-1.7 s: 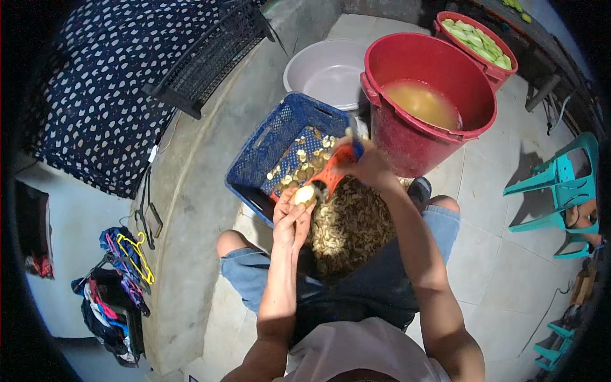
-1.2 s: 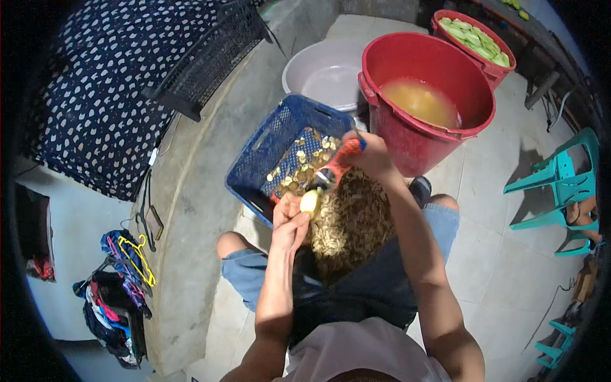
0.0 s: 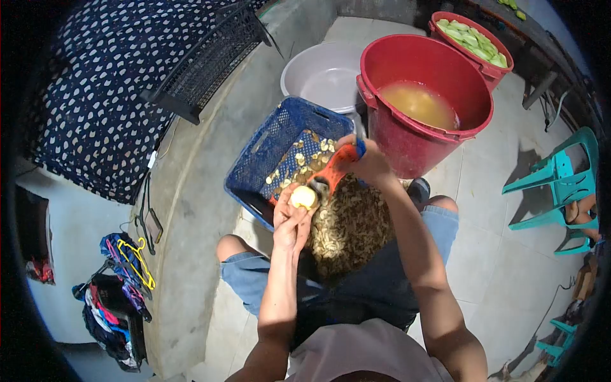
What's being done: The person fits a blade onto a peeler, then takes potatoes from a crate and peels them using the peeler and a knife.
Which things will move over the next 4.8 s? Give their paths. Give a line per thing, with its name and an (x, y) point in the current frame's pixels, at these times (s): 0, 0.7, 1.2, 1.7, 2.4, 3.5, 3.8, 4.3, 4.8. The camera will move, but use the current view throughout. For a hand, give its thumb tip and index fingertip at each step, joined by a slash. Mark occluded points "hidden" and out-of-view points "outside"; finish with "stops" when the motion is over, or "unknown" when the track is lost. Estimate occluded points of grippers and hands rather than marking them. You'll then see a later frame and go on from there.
orange peeler: (333, 169) (333, 167) (339, 156) (333, 175) (333, 184) (335, 173) (353, 156) (404, 148) (384, 161)
blue-handled knife: (360, 141) (361, 142) (373, 140) (357, 153) (359, 160) (369, 150) (383, 137) (433, 126) (409, 144)
potato: (304, 199) (305, 192) (294, 187) (297, 196) (315, 204) (314, 187) (306, 188) (356, 179) hidden
left hand: (304, 208)/(297, 184) (295, 200)/(299, 183) (280, 196)/(293, 179) (293, 202)/(293, 181) (315, 214)/(308, 189) (297, 197)/(311, 179) (287, 195)/(306, 177) (352, 171)/(357, 171) (312, 156)/(318, 160)
right hand: (335, 169)/(339, 151) (335, 167)/(341, 147) (343, 155)/(350, 142) (334, 162)/(334, 155) (342, 156)/(340, 151) (346, 149)/(346, 148) (364, 139)/(365, 137) (406, 131)/(398, 127) (393, 144)/(394, 140)

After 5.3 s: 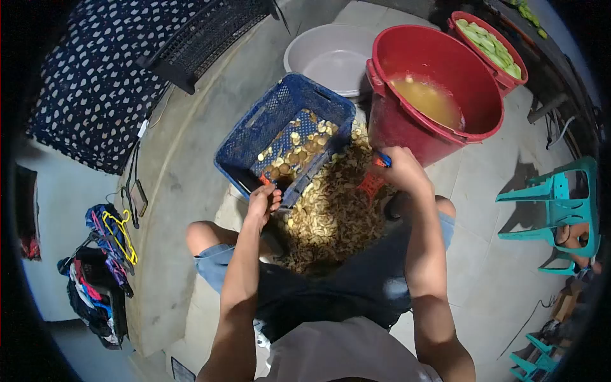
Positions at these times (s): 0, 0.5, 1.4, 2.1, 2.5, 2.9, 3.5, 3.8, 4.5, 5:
orange peeler: (372, 181) (357, 158) (349, 154) (326, 155) (322, 180) (335, 187) (327, 183) (330, 178) hidden hidden
blue-handled knife: (382, 159) (360, 139) (351, 144) (326, 138) (320, 166) (347, 166) (340, 166) (337, 155) (333, 167) (333, 172)
potato: hidden hidden hidden (312, 122) (307, 159) (310, 165) (323, 159) (313, 150) (317, 175) (320, 183)
left hand: (271, 186)/(274, 187) (289, 168)/(287, 168) (312, 151)/(308, 145) (316, 136)/(308, 111) (318, 173)/(300, 143) (302, 175)/(304, 148) (323, 172)/(314, 147) (306, 163)/(309, 136) (316, 192)/(316, 159) (317, 200)/(320, 170)
right hand: (374, 170)/(379, 159) (358, 146)/(363, 141) (350, 147)/(356, 142) (333, 146)/(339, 133) (329, 163)/(331, 149) (332, 180)/(344, 161) (327, 173)/(336, 158) (328, 165)/(342, 148) (313, 198)/(325, 177) (314, 207)/(323, 180)

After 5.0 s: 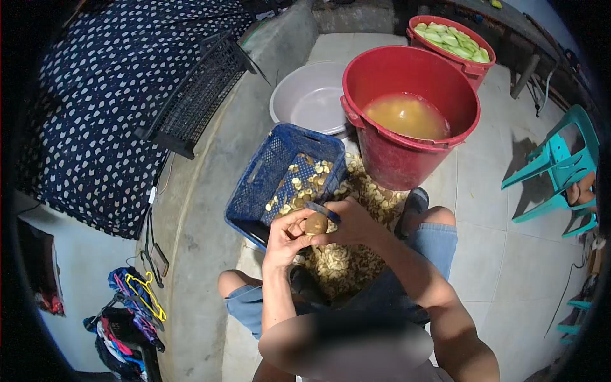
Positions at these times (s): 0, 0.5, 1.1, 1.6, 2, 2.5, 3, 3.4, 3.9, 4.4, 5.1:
left hand: (316, 239)/(313, 212) (321, 231)/(307, 206) (315, 243)/(310, 211) (320, 236)/(303, 209) (313, 240)/(308, 210) (314, 240)/(306, 211) (314, 237)/(303, 206) (317, 235)/(305, 206) (314, 238)/(304, 207) (315, 229)/(298, 204) (320, 235)/(308, 209)
right hand: (314, 246)/(319, 220) (315, 232)/(338, 216) (314, 249)/(321, 222) (314, 238)/(335, 218) (315, 245)/(324, 218) (315, 243)/(331, 222) (314, 239)/(322, 217) (315, 239)/(328, 218) (316, 243)/(327, 220) (315, 228)/(330, 214) (316, 236)/(332, 215)

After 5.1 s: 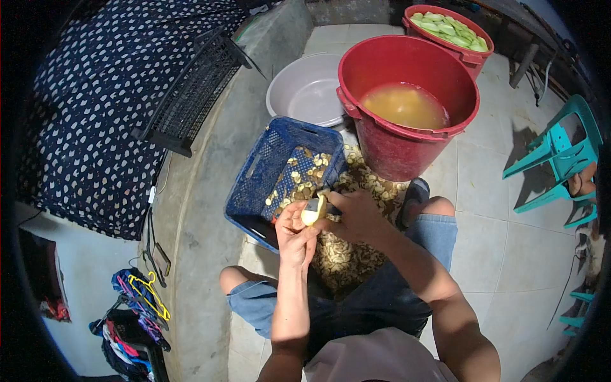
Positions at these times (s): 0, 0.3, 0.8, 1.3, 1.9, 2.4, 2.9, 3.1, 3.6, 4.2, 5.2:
blue-handled knife: (322, 207) (318, 215) (326, 206) (321, 211) (326, 207) (322, 215) (328, 203) (327, 206) (324, 214) (329, 204) (337, 179)
left hand: (318, 229)/(305, 203) (315, 225)/(302, 201) (314, 238)/(310, 205) (320, 230)/(307, 202) (314, 237)/(308, 202) (319, 235)/(302, 203) (313, 234)/(303, 201) (314, 237)/(309, 204) (319, 231)/(297, 207) (312, 229)/(303, 208) (312, 216)/(314, 211)
right hand: (313, 230)/(330, 208) (314, 221)/(335, 209) (314, 240)/(325, 216) (314, 234)/(332, 210) (316, 242)/(322, 218) (314, 235)/(338, 216) (314, 238)/(322, 212) (315, 245)/(321, 215) (316, 228)/(334, 209) (315, 238)/(335, 207) (343, 178)/(347, 198)

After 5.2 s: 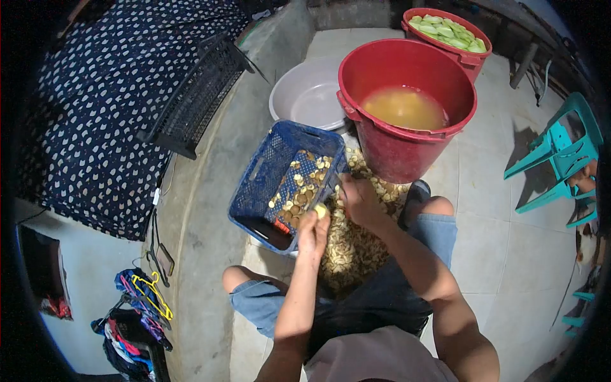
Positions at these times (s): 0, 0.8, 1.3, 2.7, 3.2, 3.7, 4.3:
orange peeler: hidden (356, 213) (347, 209) (337, 197) (311, 209) (300, 210) (305, 198)
blue-handled knife: (336, 179) (356, 185) hidden (352, 187) (322, 191) (317, 188) (329, 173)
potato: hidden hidden hidden hidden (280, 181) (290, 224) (289, 227)
left hand: (313, 216)/(315, 211) (262, 199)/(268, 195) (269, 206)/(271, 205) (302, 228)/(302, 219) (281, 189)/(278, 174) (292, 235)/(286, 214) (295, 241)/(289, 220)
right hand: (343, 177)/(346, 197) (357, 195)/(362, 191) (347, 214)/(356, 207) (355, 195)/(347, 189) (318, 206)/(322, 186) (301, 212)/(308, 190) (308, 197)/(313, 180)

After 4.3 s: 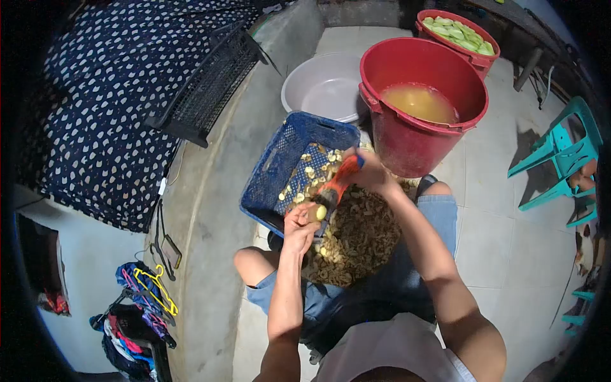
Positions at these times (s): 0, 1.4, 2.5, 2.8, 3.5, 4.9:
blue-handled knife: (359, 159) (347, 171) (351, 164) (347, 166) (355, 156) (348, 166)
left hand: (322, 228)/(315, 206) (323, 224)/(318, 203) (314, 216)/(309, 198) (307, 214)/(308, 196) (310, 217)/(311, 200) (313, 217)/(307, 197)
right hand: (338, 182)/(342, 165) (331, 195)/(333, 174) (335, 182)/(338, 165) (332, 189)/(334, 169) (337, 179)/(341, 160) (332, 185)/(337, 168)

